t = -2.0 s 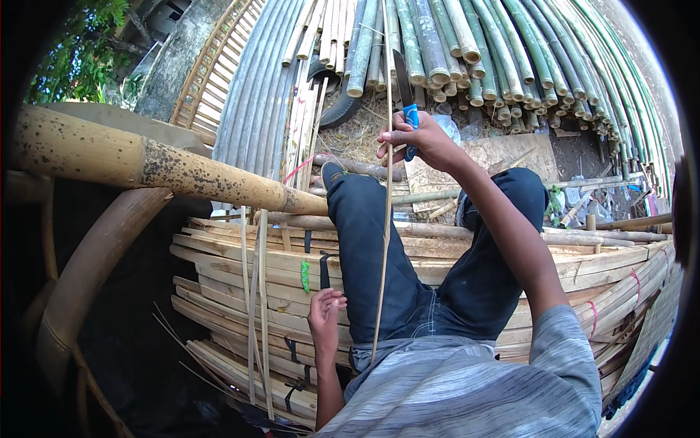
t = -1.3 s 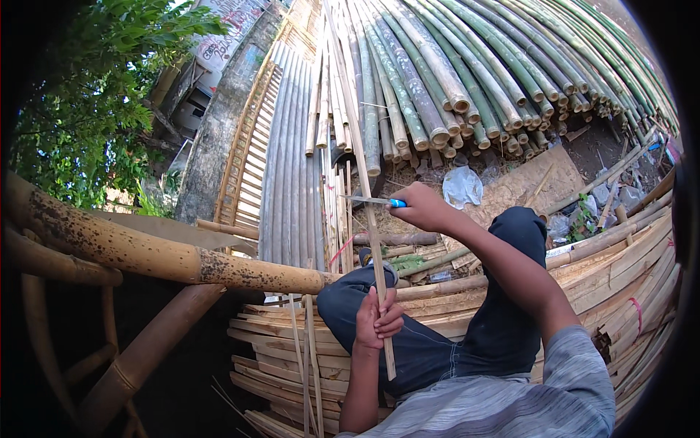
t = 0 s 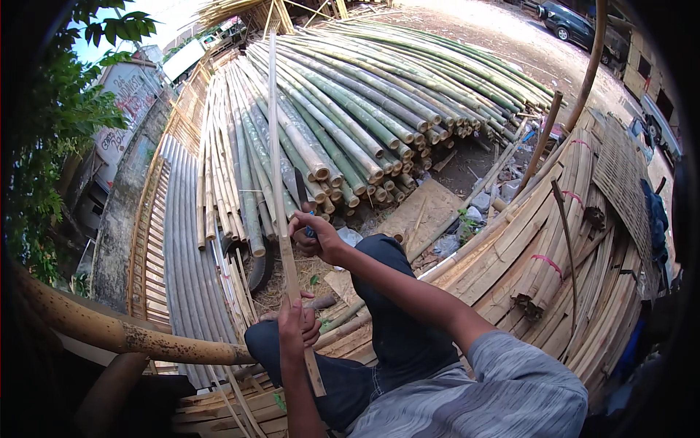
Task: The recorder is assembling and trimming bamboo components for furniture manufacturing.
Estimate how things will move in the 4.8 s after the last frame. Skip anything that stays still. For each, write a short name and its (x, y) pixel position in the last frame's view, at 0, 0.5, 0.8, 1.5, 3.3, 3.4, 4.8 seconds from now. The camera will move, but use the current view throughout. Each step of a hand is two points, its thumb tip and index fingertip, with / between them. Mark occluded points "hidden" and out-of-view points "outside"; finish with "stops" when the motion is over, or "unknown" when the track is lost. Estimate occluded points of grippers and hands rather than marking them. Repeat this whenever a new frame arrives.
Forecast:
long thin bamboo strip: (278, 197) (302, 188) (286, 177) (252, 127) (309, 112) (308, 113) (259, 150)
knife with blue handle: (305, 208) (315, 224) (300, 213) (267, 204) (319, 144) (318, 144) (282, 202)
left hand: (295, 299)/(309, 298) (316, 305)/(324, 304) (305, 288)/(310, 295) (276, 211)/(266, 213) (294, 198)/(295, 209) (294, 197)/(296, 209) (286, 221)/(280, 225)
right hand: (297, 216)/(297, 235) (304, 245)/(310, 249) (289, 231)/(300, 236) (276, 207)/(282, 204) (302, 155)/(308, 156) (303, 154)/(308, 156) (284, 203)/(290, 202)

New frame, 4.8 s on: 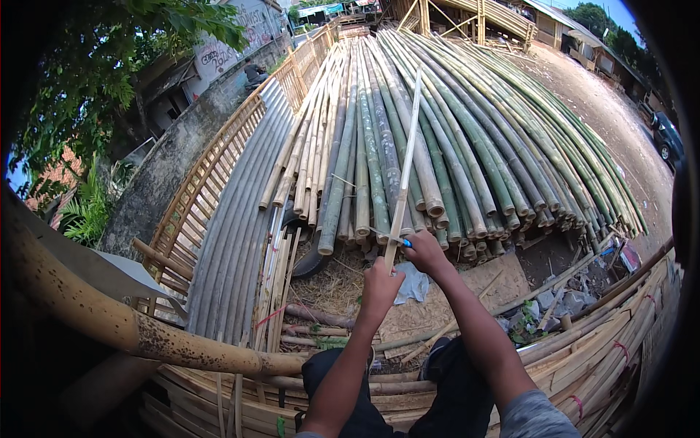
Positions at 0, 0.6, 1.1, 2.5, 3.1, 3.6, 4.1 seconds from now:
long thin bamboo strip: (407, 170) (423, 193) (415, 165) (390, 278) (337, 299) (339, 311) (336, 328)
knife with blue handle: (401, 241) (400, 245) (387, 252) (409, 305) (360, 344) (358, 344) (355, 368)
left hand: (402, 271)/(390, 270) (387, 282)/(376, 281) (386, 269)/(376, 269) (394, 385)/(387, 386) (367, 393)/(352, 395) (364, 397)/(350, 397) (366, 415)/(351, 415)
right hand: (405, 245)/(410, 246) (403, 251)/(407, 252) (392, 250)/(397, 251) (408, 317)/(414, 319) (366, 351)/(373, 349) (360, 352)/(369, 349) (365, 365)/(373, 361)

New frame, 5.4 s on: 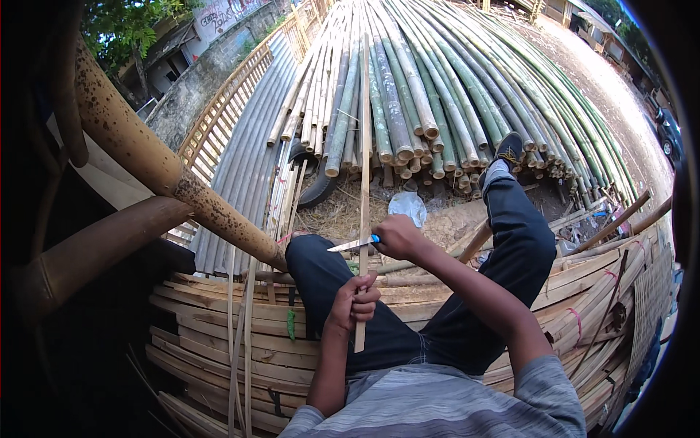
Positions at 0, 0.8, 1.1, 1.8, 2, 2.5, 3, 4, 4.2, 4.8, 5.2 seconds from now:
long thin bamboo strip: (365, 181) (384, 163) (384, 180) (373, 188) (390, 200) (374, 210) (381, 197) (391, 210) (393, 213) (392, 223) (373, 213)
knife with blue handle: (366, 241) (385, 229) (387, 227) (389, 225) (406, 209) (393, 225) (390, 223) (387, 224) (397, 224) (392, 235) (421, 190)
left hand: (365, 275)/(359, 286) (390, 257)/(386, 264) (391, 250)/(388, 257) (382, 259)/(378, 266) (391, 267)/(386, 275) (379, 267)/(375, 275) (383, 272)/(380, 280) (387, 271)/(381, 277) (390, 274)/(386, 280) (395, 287)/(391, 292) (374, 278)/(375, 288)
right hand: (374, 244)/(382, 241) (389, 229)/(396, 227) (390, 228)/(394, 228) (395, 227)/(400, 227) (404, 211)/(410, 212) (399, 228)/(405, 226) (397, 225)/(403, 225) (397, 224)/(402, 226) (400, 225)/(405, 226) (403, 226)/(407, 229) (422, 191)/(427, 196)

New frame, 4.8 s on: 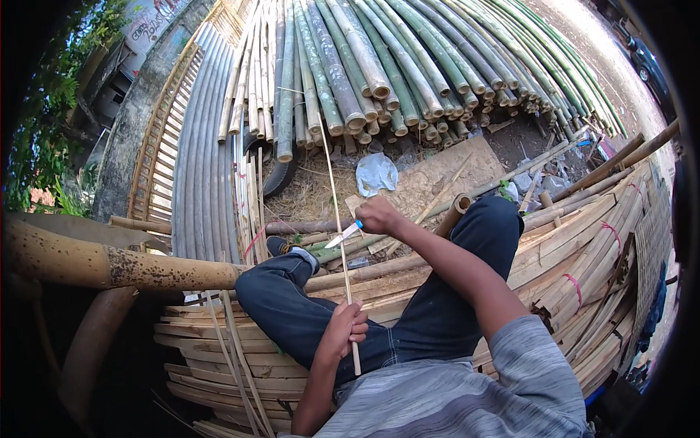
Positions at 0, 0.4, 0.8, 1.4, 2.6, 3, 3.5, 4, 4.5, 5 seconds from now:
long thin bamboo strip: (340, 230) (315, 226) (319, 222) (327, 213) (321, 210) (328, 205) (311, 202) (317, 174) (302, 167) (311, 193)
knife with blue handle: (352, 229) (374, 171) (359, 175) (342, 262) (337, 265) (339, 259) (343, 268) (339, 245) (335, 265) (353, 181)
left hand: (358, 302)/(354, 309) (331, 299)/(334, 311) (317, 290)/(324, 301) (348, 283)/(340, 289) (348, 284)/(344, 290) (359, 296)/(353, 299) (343, 286)/(340, 293) (341, 284)/(339, 291) (357, 283)/(341, 285) (355, 287)/(340, 292)
right hand: (362, 217)/(368, 218) (376, 173)/(383, 176) (362, 185)/(373, 187) (352, 262)/(361, 259) (346, 260)/(355, 257) (350, 244)/(360, 242) (351, 269)/(360, 267) (346, 251)/(351, 248) (347, 263)/(355, 260) (360, 186)/(369, 188)

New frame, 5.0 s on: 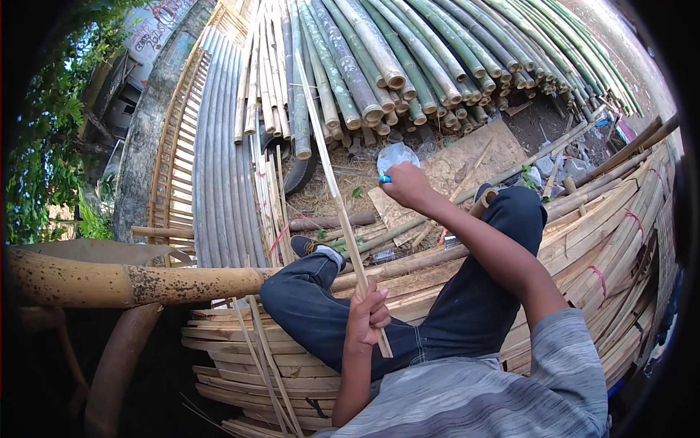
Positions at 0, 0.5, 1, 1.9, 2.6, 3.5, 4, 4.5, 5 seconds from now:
long thin bamboo strip: (336, 195) (311, 190) (369, 194) (360, 211) (397, 213) (351, 197) (351, 190) (361, 187) (323, 155)
knife with blue handle: (378, 178) (363, 218) (380, 164) (380, 159) (404, 148) (366, 188) (369, 189) (368, 201) (457, 98)
left hand: (384, 290)/(369, 295) (333, 289)/(332, 288) (401, 325)/(384, 326) (379, 366)/(362, 365) (402, 364)/(387, 363) (392, 327)/(377, 329) (392, 317)/(377, 319) (392, 307)/(380, 307) (360, 250)/(349, 253)
right hand: (385, 183)/(395, 185) (370, 223)/(380, 221) (382, 175)/(390, 179) (391, 165)/(397, 169) (400, 156)/(408, 158) (372, 192)/(380, 193) (373, 202)/(381, 203) (373, 202)/(381, 202) (425, 122)/(438, 118)

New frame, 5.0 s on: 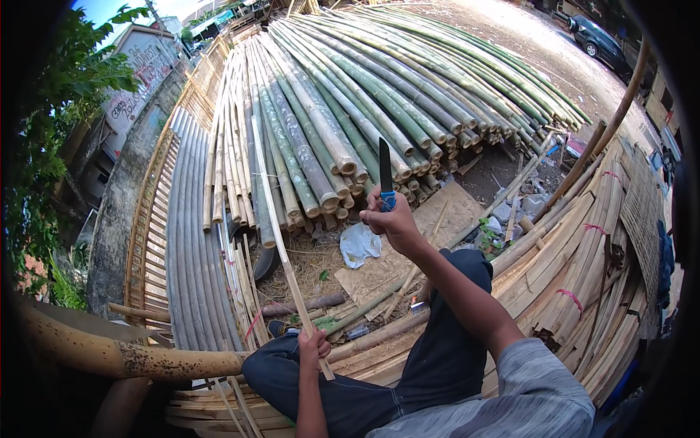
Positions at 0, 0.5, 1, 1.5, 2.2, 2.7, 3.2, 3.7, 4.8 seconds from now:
long thin bamboo strip: (281, 250) (306, 246) (322, 250) (300, 260) (297, 261) (301, 261) (302, 262) stops
knife with blue handle: (386, 188) (378, 201) (382, 195) (455, 182) (443, 207) (429, 203) (425, 203) (410, 196) (408, 197)
left hand: (325, 330)/(315, 334) (345, 312)/(337, 315) (351, 309)/(343, 313) (335, 324)/(326, 325) (333, 325)/(325, 328) (336, 325)/(327, 329) stops
right hand: (361, 215)/(372, 209) (369, 221)/(369, 224) (377, 213)/(375, 214) (431, 194)/(429, 199) (419, 219)/(413, 227) (401, 225)/(401, 224) (391, 228)/(401, 228) (383, 221)/(403, 222) (381, 229)/(397, 224)

